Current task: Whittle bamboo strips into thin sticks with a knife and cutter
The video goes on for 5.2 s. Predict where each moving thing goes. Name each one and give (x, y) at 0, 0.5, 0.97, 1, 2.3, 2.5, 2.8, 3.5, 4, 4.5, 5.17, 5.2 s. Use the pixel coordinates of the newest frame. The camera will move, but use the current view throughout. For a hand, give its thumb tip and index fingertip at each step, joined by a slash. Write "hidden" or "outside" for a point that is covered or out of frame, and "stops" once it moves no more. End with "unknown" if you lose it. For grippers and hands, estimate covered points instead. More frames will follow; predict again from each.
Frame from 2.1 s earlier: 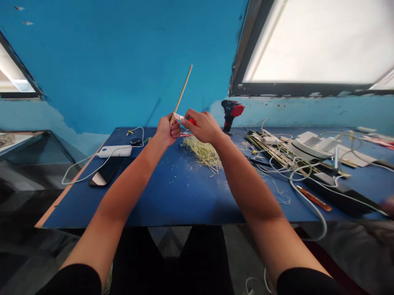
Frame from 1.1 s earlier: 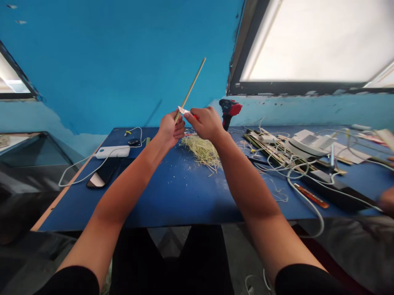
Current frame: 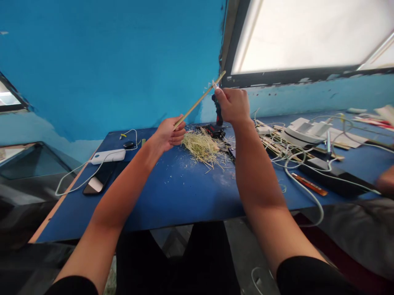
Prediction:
flat bamboo strip: (199, 101) (183, 96) (180, 88) (178, 90) (186, 107) (176, 105) (175, 102) (188, 110) (176, 112) stops
red-handled knife: (220, 93) (225, 101) (188, 111) (187, 113) (204, 108) (186, 115) (181, 117) (212, 102) (217, 112) (217, 100) (218, 106) (218, 105)
left hand: (181, 117)/(175, 128) (177, 110)/(168, 122) (167, 105)/(164, 118) (167, 106)/(164, 118) (174, 114)/(170, 123) (166, 112)/(165, 121) (165, 111)/(164, 120) (173, 117)/(168, 124) (164, 116)/(159, 122) (165, 116)/(156, 123) (159, 113)/(152, 121) (159, 113)/(152, 121)
right hand: (215, 87)/(216, 104) (213, 106)/(220, 105) (176, 109)/(184, 113) (174, 111)/(183, 117) (197, 103)/(206, 116) (178, 112)/(190, 124) (172, 114)/(185, 125) (206, 96)/(212, 113) (208, 109)/(216, 117) (203, 105)/(203, 97) (209, 104)/(207, 107) (210, 101)/(207, 105)

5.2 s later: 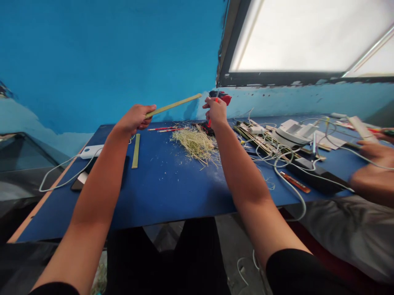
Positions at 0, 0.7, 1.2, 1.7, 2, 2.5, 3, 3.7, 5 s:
flat bamboo strip: (171, 107) (171, 117) (168, 113) (169, 113) (168, 115) (163, 112) (158, 109) (183, 103) (162, 94)
red-handled knife: (215, 102) (209, 100) (194, 105) (192, 108) (194, 108) (191, 113) (195, 110) (201, 106) (173, 115)
left hand: (155, 107)/(147, 115) (166, 132)/(162, 132) (168, 120)/(161, 130) (167, 121)/(159, 127) (164, 123)/(157, 128) unknown
right hand: (207, 97)/(204, 102) (194, 102)/(194, 99) (186, 104)/(190, 104) (185, 103)/(190, 116) (188, 103)/(193, 115) (185, 108)/(192, 118) unknown

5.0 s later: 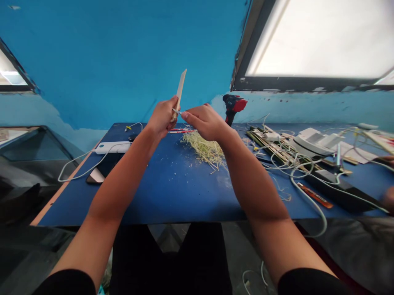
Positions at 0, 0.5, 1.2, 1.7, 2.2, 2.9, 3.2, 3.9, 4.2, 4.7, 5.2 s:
flat bamboo strip: (179, 95) (196, 97) (182, 106) (192, 104) (199, 112) (188, 115) (188, 115) (190, 129) (183, 123) (184, 104) (184, 86)
red-handled knife: (190, 116) (209, 103) (193, 115) (204, 109) (227, 100) (218, 126) (216, 130) (212, 126) (214, 129) (195, 115) (192, 115)
left hand: (179, 93)/(177, 108) (192, 99)/(188, 115) (181, 107)/(184, 117) (185, 108)/(185, 120) (192, 114)/(189, 127) (184, 122)/(181, 130) (189, 131)/(182, 130) (186, 134)/(182, 140) (180, 127)/(175, 133) (174, 113)/(179, 118) (168, 79)/(184, 105)
right hand: (179, 111)/(196, 124) (202, 94)/(208, 112) (186, 111)/(199, 123) (195, 102)/(205, 117) (222, 93)/(221, 111) (217, 137)/(219, 136) (216, 138)/(217, 138) (209, 132)/(214, 134) (212, 135)/(217, 135) (190, 113)/(200, 121) (182, 114)/(195, 122)

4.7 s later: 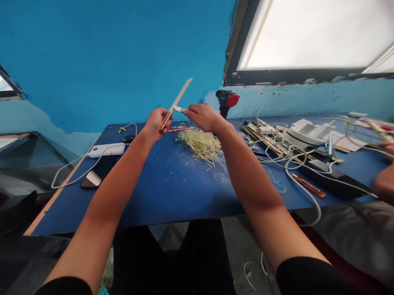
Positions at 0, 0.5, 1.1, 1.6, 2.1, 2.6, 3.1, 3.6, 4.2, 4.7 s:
flat bamboo strip: (176, 102) (174, 84) (180, 86) (188, 92) (195, 98) (187, 111) (178, 109) (182, 111) (174, 107) (174, 100)
red-handled knife: (188, 112) (184, 113) (192, 106) (205, 99) (216, 95) (217, 102) (220, 98) (219, 98) (214, 106) (212, 99)
left hand: (167, 111)/(172, 116) (157, 78)/(175, 103) (171, 86)/(179, 111) unknown
right hand: (183, 110)/(193, 118) (174, 112)/(188, 120) (181, 103)/(194, 115) (197, 94)/(205, 108) (209, 89)/(214, 104) (211, 98)/(220, 108) (207, 103)/(211, 105) (207, 102)/(208, 105) (204, 115)/(207, 112) (201, 105)/(207, 106)

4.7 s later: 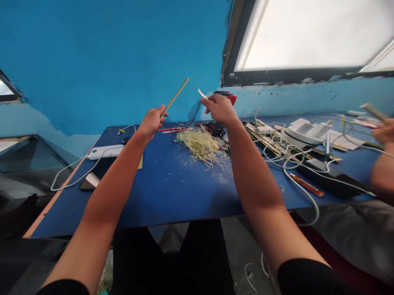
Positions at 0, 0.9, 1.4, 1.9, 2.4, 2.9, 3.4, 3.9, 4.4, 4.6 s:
flat bamboo strip: (171, 102) (172, 88) (183, 91) (192, 114) (184, 117) (155, 91) (193, 130) (181, 102) (170, 90) (174, 87)
red-handled knife: (209, 100) (184, 107) (199, 95) (221, 92) (221, 96) (199, 97) (208, 88) (209, 90) (182, 109) (187, 102)
left hand: (163, 107)/(165, 115) (168, 95)/(168, 104) (176, 98)/(176, 110) (186, 114)/(184, 123) (180, 117)/(176, 128) (179, 105)/(174, 107) (182, 108)/(184, 107) (181, 96)/(176, 115) (166, 85)/(168, 105) (172, 84)/(173, 107)
right hand: (198, 106)/(205, 107) (170, 106)/(187, 116) (185, 92)/(199, 105) (211, 90)/(219, 102) (214, 86)/(214, 104) (182, 101)/(188, 106) (189, 85)/(189, 96) (189, 86)/(185, 89) (171, 108)/(190, 118) (175, 101)/(194, 114)

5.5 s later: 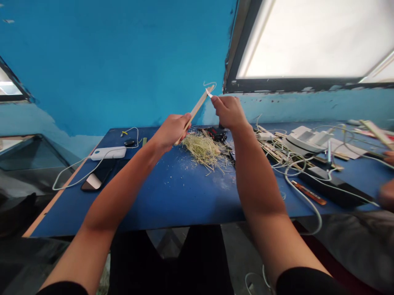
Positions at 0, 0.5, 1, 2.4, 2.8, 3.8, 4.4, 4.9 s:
flat bamboo strip: (194, 112) (188, 116) (177, 108) (193, 108) (190, 118) (176, 100) (187, 99) (194, 105)
red-handled knife: (215, 100) (216, 116) (199, 108) (220, 98) (219, 106) (197, 107) (194, 111) (213, 101)
left hand: (195, 109)/(188, 127) (186, 115)/(185, 129) (172, 117)/(180, 116) (187, 113)/(192, 123) (184, 122)/(187, 130) (175, 121)/(178, 117) (179, 117)/(178, 123) (180, 125)/(182, 130)
right hand: (206, 94)/(214, 111) (208, 113)/(215, 122) (193, 107)/(203, 117) (213, 93)/(219, 110) (215, 103)/(218, 115) (189, 108)/(198, 117) (187, 108)/(198, 120) (210, 97)/(215, 111)

